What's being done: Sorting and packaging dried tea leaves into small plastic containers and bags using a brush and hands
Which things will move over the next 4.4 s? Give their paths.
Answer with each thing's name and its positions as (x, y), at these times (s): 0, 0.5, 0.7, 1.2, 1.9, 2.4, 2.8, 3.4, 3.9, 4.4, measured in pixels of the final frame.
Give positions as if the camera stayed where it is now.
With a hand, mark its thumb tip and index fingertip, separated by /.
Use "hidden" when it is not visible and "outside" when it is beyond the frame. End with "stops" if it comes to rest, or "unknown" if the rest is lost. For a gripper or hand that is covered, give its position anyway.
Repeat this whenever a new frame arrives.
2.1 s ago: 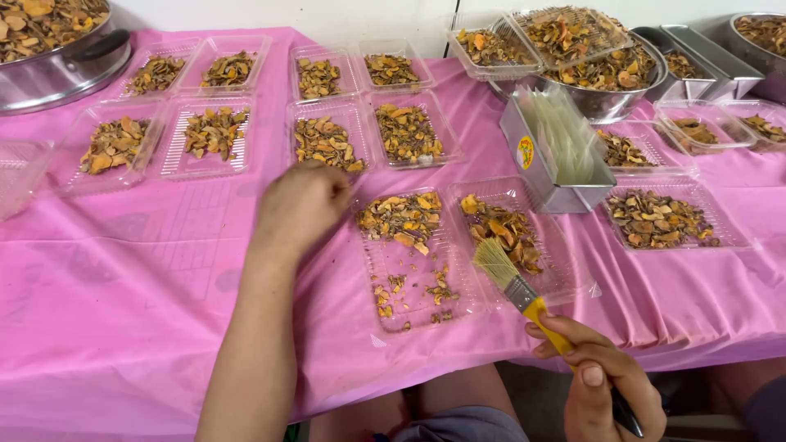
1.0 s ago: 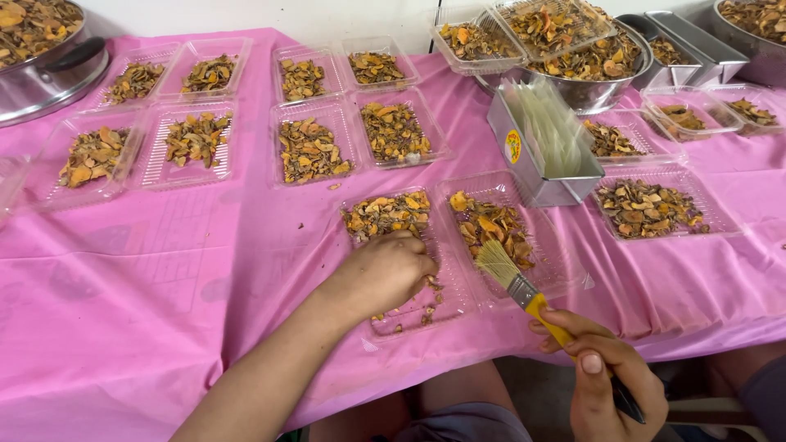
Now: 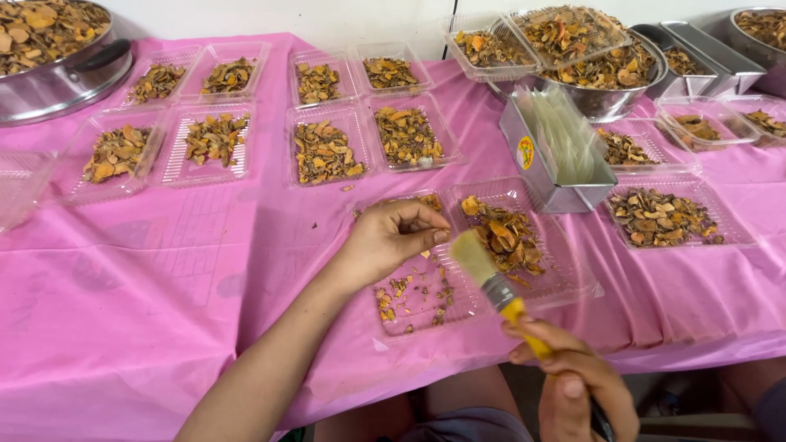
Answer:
yellow-handled paintbrush: (515, 313) (509, 313) (513, 316) (546, 282) (550, 287) (547, 289) (545, 290) (543, 295) (513, 318) (462, 327)
left hand: (443, 237)/(448, 228) (385, 197)/(390, 202) (385, 203)/(398, 210) (397, 227)/(403, 212) (380, 297)/(380, 297) (381, 300)/(363, 297) (363, 296)/(371, 298) (418, 265)/(430, 259) (416, 250)/(419, 242) (411, 245)/(415, 233)
right hand: (569, 383)/(538, 365) (560, 365)/(541, 360) (565, 365)/(542, 361) (568, 333)/(562, 318) (553, 336)/(546, 326) (550, 340)/(545, 328) (549, 342)/(543, 329) (574, 342)/(553, 332) (584, 417)/(541, 381) (518, 372)/(485, 366)

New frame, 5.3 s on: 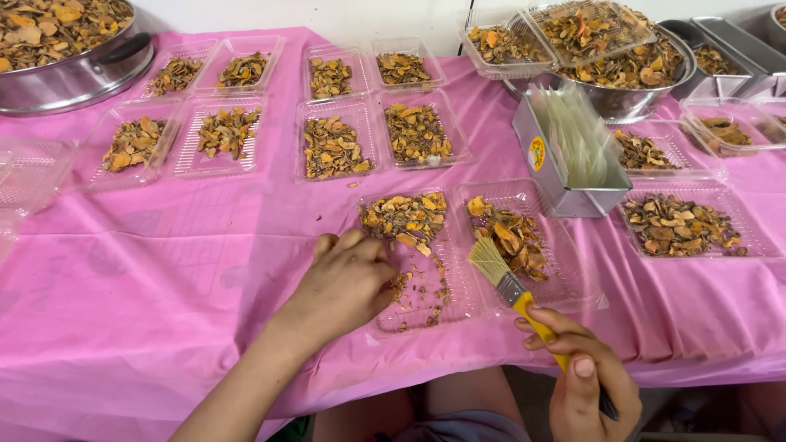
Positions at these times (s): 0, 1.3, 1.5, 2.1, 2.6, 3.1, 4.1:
yellow-handled paintbrush: (528, 308) (536, 311) (537, 312) (528, 313) (491, 308) (518, 306) (609, 285)
left hand: (391, 290)/(381, 289) (419, 302)/(412, 289) (417, 288)/(406, 289) (452, 218)/(467, 213) (450, 230)/(461, 224) (446, 221)/(459, 213) (439, 224)/(447, 203)
right hand: (584, 358)/(552, 349) (590, 359)/(558, 348) (590, 360)/(563, 351) (585, 366)/(551, 356) (546, 357)/(517, 350) (591, 383)/(550, 360) (690, 332)/(650, 318)

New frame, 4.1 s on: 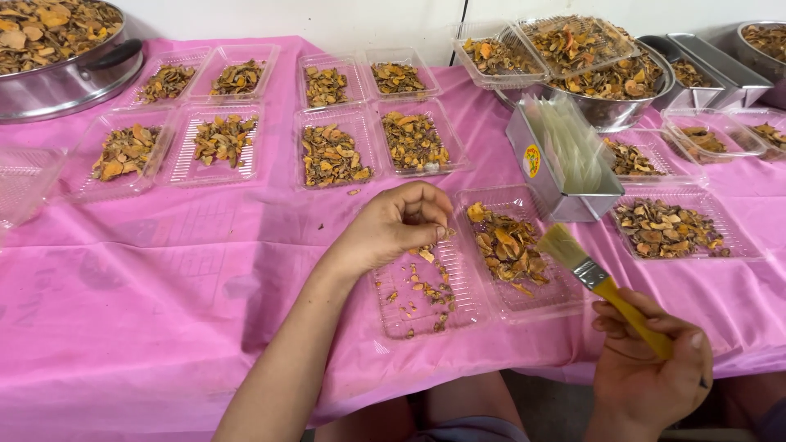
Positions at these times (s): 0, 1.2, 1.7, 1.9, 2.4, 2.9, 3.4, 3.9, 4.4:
left hand: (442, 234)/(450, 213) (437, 229)/(453, 224) (435, 230)/(451, 227) stops

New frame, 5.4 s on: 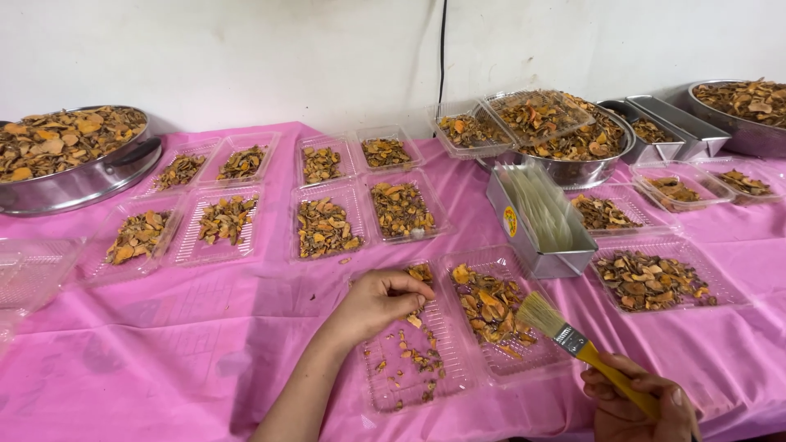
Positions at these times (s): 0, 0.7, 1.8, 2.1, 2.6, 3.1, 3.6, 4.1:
yellow-handled paintbrush: (589, 355) (589, 351) (593, 359) (593, 358) (593, 359) (568, 362) (499, 372) (520, 382)
small dried brown leaf piece: (427, 301) (428, 299) (335, 298) (312, 298) stops
left hand: (421, 301)/(434, 295) (423, 301)/(435, 295) (302, 292)/(317, 283) (289, 282)/(313, 270) (408, 371)/(400, 346) (419, 324)/(424, 332) (424, 306)/(430, 275) (365, 275)/(375, 274)
right hand: (668, 392)/(630, 386) (673, 389)/(631, 383) (674, 400)/(638, 390) (677, 395)/(642, 389) (679, 394)/(637, 386) (668, 420)/(625, 404) outside/(524, 436) outside/(560, 441)

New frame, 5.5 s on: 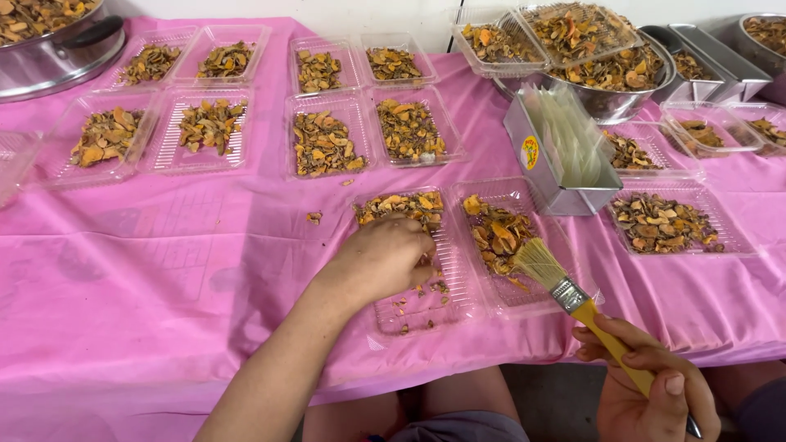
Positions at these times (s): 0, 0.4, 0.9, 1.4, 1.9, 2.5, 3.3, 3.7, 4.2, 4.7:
yellow-handled paintbrush: (589, 316) (574, 320) (532, 318) (496, 316) (535, 313) (509, 313) (538, 316) (477, 310) (471, 306) (482, 333)
left hand: (434, 279)/(419, 266) (420, 278)/(419, 275) (427, 260)/(425, 270) (441, 232)/(449, 229) (443, 243)/(440, 249) (410, 200)/(415, 210) (414, 239)/(411, 232) (394, 288)/(392, 276) (404, 295)/(406, 277) (408, 313)/(411, 284)
right hand: (671, 377)/(626, 358) (655, 379)/(612, 364) (602, 374)/(564, 361) (557, 375)/(521, 363) (607, 398)/(571, 376) (571, 378)/(535, 367) (601, 378)/(564, 364) (498, 355)/(477, 349) (500, 352)/(477, 352) (514, 375)/(490, 381)

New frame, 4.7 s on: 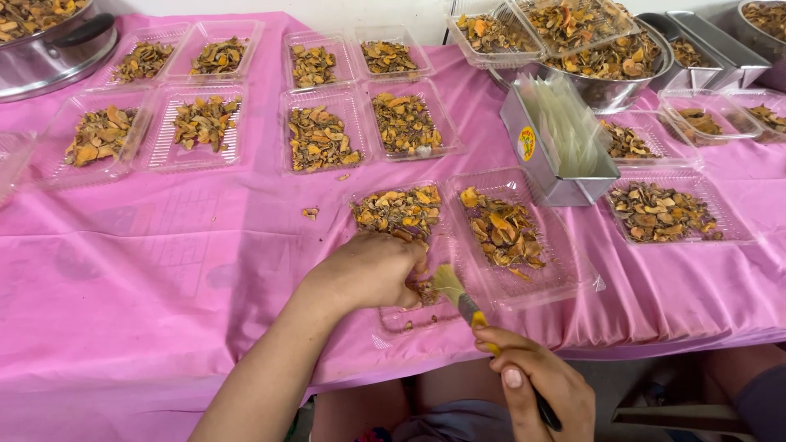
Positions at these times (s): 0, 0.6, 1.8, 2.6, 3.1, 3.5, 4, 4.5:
yellow-handled paintbrush: (480, 323) (519, 318) (528, 309) (513, 304) (489, 299) (472, 295) (449, 297) (433, 297)
left hand: (406, 306)/(410, 276) (421, 293)/(428, 285) (443, 245)/(448, 246) (402, 197)/(405, 192) (397, 202)/(410, 190) (399, 202)/(406, 196) stops
right hand: (512, 364)/(488, 370) (567, 361)/(537, 360) (599, 383)/(561, 369) (566, 353)/(539, 347) (507, 340)/(489, 340) (491, 337)/(474, 331) (471, 341)/(458, 338) (454, 332)/(443, 329)

